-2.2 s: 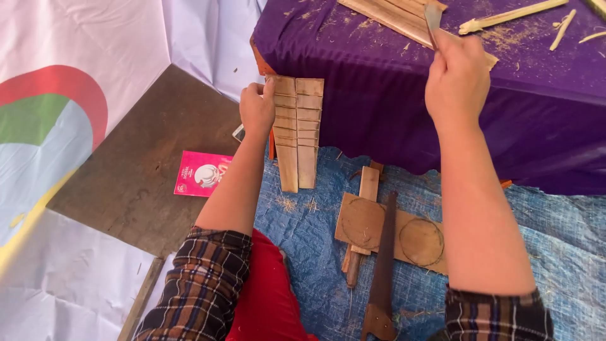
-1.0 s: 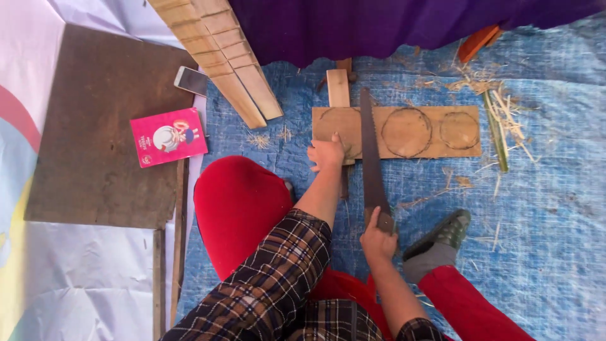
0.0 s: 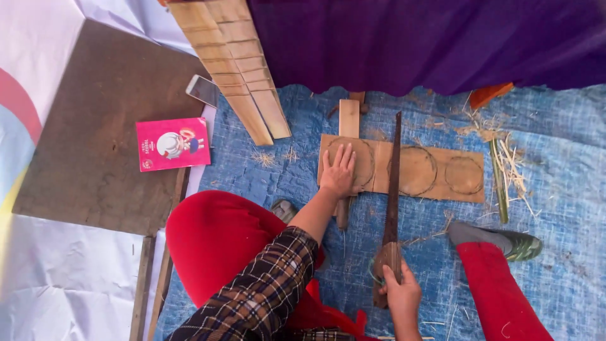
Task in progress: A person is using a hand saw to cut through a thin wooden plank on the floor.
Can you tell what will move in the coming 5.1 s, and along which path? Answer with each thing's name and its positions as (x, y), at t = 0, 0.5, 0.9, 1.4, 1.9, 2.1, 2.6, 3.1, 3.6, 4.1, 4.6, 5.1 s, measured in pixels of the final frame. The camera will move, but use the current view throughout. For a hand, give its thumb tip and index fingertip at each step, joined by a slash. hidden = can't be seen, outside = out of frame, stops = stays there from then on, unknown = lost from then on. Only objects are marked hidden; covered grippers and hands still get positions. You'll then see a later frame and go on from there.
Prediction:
hand saw with wooden handle: (391, 218) (380, 229) (377, 228) (379, 218) (376, 214) (376, 227) (372, 217) (376, 192) (380, 179) (382, 165) stops
left hand: (360, 188)/(351, 151) (348, 186)/(353, 161) (348, 196)/(353, 160) (349, 206)/(354, 160) (348, 200)/(356, 161) (352, 208)/(354, 161) (347, 205)/(353, 162) stops
right hand: (385, 270)/(398, 261) (375, 281)/(387, 270) (372, 281)/(381, 270) (377, 270)/(386, 262) (372, 259)/(380, 249) (370, 276)/(384, 262) (368, 255)/(378, 243) (370, 237)/(381, 225) (374, 220)/(384, 210) (375, 200)/(387, 188) (378, 201)/(388, 190) (377, 209)/(387, 197)

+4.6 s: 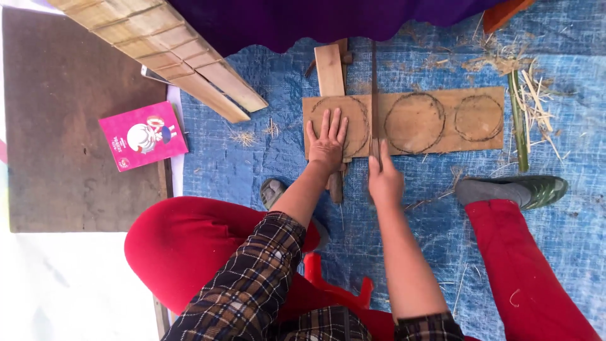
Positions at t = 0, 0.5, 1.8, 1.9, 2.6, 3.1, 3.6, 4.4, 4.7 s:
hand saw with wooden handle: (374, 118) (375, 118) (375, 121) (375, 131) (380, 184) (379, 149) (371, 171) (379, 118) (370, 167)
left hand: (340, 166)/(344, 117) (339, 165)/(343, 117) (338, 151)/(343, 116) (338, 144)/(344, 114) (337, 166)/(345, 119) stops
right hand: (372, 162)/(384, 145) (372, 171)/(384, 154) (375, 164)/(387, 148) (374, 175)/(387, 158) (381, 234)/(394, 217) (380, 197)/(390, 181) (366, 221)/(380, 201) (371, 163)/(383, 144) (363, 222)/(376, 201)

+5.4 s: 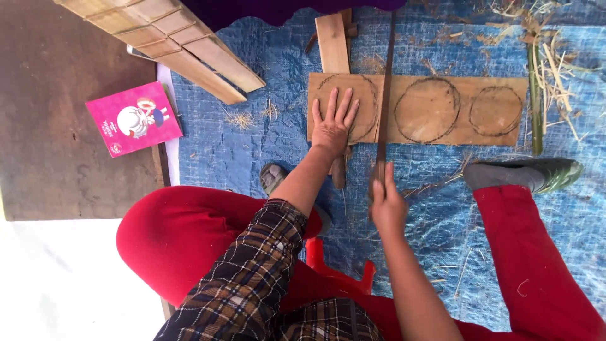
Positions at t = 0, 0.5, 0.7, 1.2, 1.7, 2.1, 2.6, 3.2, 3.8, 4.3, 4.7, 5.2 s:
hand saw with wooden handle: (383, 128) (382, 158) (388, 111) (385, 118) (380, 141) (382, 151) (388, 120) (386, 124) (385, 116) (404, 175) (399, 175) (464, 150)
thin wooden plank with three drawn circles: (416, 109) (419, 107) (419, 109) (418, 105) (418, 106) (420, 104) (423, 99) (419, 103) (417, 102) (419, 103) (419, 109) (436, 93)
left hand: (346, 150)/(356, 100) (349, 149)/(358, 99) (348, 147)/(357, 99) (347, 149)/(357, 98) (348, 148)/(359, 96) (349, 146)/(360, 95) (349, 146)/(361, 94) (348, 146)/(358, 95) (351, 138)/(357, 93) (353, 135)/(361, 92) (351, 114)/(334, 86) (341, 64)/(344, 64)
right hand: (375, 183)/(389, 162) (375, 216)/(388, 194) (379, 164)/(394, 142) (378, 178)/(392, 159) (371, 202)/(386, 181) (373, 210)/(387, 189) (380, 183)/(394, 163) (378, 183)/(391, 163) (380, 176)/(394, 152) (413, 242)/(432, 213) (411, 237)/(420, 212) (449, 230)/(471, 207)

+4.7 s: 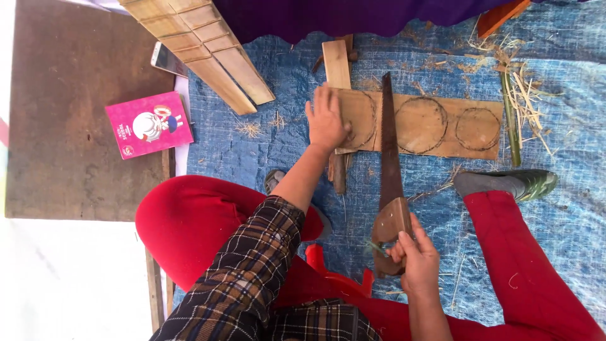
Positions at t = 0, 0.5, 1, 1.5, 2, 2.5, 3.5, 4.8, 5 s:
hand saw with wooden handle: (390, 180) (448, 157) (495, 148) (450, 140) (404, 148) (408, 149) (412, 205) (399, 187) (394, 188)
thin wooden plank with three drawn circles: (409, 124) (424, 110) (463, 70) (440, 67) (414, 72) (419, 73) (407, 87) (405, 104) (406, 105)
left hand: (348, 126)/(333, 100) (342, 79)/(344, 80) (392, 42)/(399, 21) (360, 23)/(346, 39) (314, 35)/(315, 55) (316, 37)/(318, 60) (340, 49)/(316, 30) (297, 94)/(297, 86) (296, 100)/(300, 97)
right hand: (400, 236)/(409, 215) (435, 229)/(454, 208) (464, 233)/(486, 210) (434, 238)/(454, 210) (407, 240)/(422, 212) (411, 245)/(428, 217) (430, 308)/(439, 270) (409, 271)/(420, 242) (405, 274)/(417, 243)

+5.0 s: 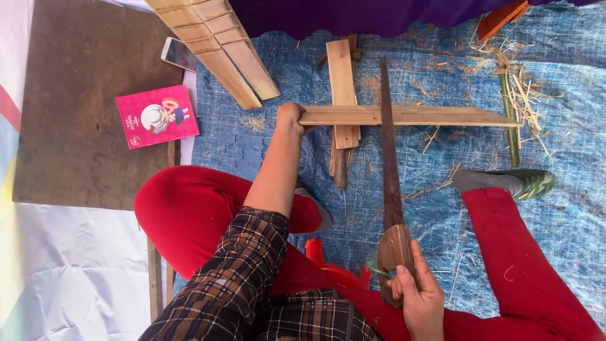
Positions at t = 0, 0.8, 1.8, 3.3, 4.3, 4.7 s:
hand saw with wooden handle: (391, 189) (416, 154) (415, 155) (366, 168) (368, 142) (368, 146)
thin wooden plank with three drawn circles: (403, 117) (440, 97) (422, 112) (391, 131) (396, 135) (396, 135)
left hand: (300, 109)/(303, 106) (344, 101)/(347, 76) (346, 83)/(344, 86) (350, 158)/(343, 119) (340, 166)/(348, 124) (336, 156)/(349, 126)
right hand: (401, 272)/(413, 243) (414, 232)/(430, 209) (413, 227)/(431, 204) (368, 226)/(382, 207) (362, 191)/(375, 175) (365, 196)/(375, 181)

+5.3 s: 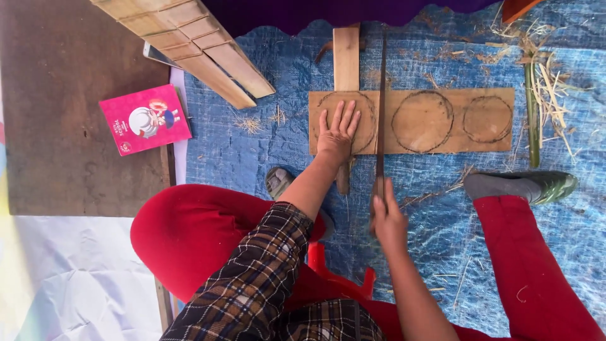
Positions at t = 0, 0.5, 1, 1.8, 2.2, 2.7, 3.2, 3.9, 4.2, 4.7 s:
hand saw with wooden handle: (381, 142) (378, 184) (395, 197) (384, 164) (382, 179) (385, 186) (382, 143) (382, 176) (386, 124) (385, 137)
left hand: (346, 148)/(357, 113) (356, 159)/(358, 113) (357, 160)/(362, 115) (344, 145)/(360, 116) (347, 146)/(361, 117) (344, 154)/(362, 118) (343, 150)/(361, 120) (344, 154)/(362, 121) (343, 152)/(362, 121) (344, 157)/(361, 119)
right hand: (375, 200)/(387, 182) (374, 246)/(387, 221) (397, 257)/(413, 229) (379, 216)/(392, 195) (378, 230)/(391, 209) (384, 239)/(396, 219) (380, 191)/(392, 173) (379, 223)/(391, 206) (382, 172)/(394, 156) (379, 191)/(391, 173)

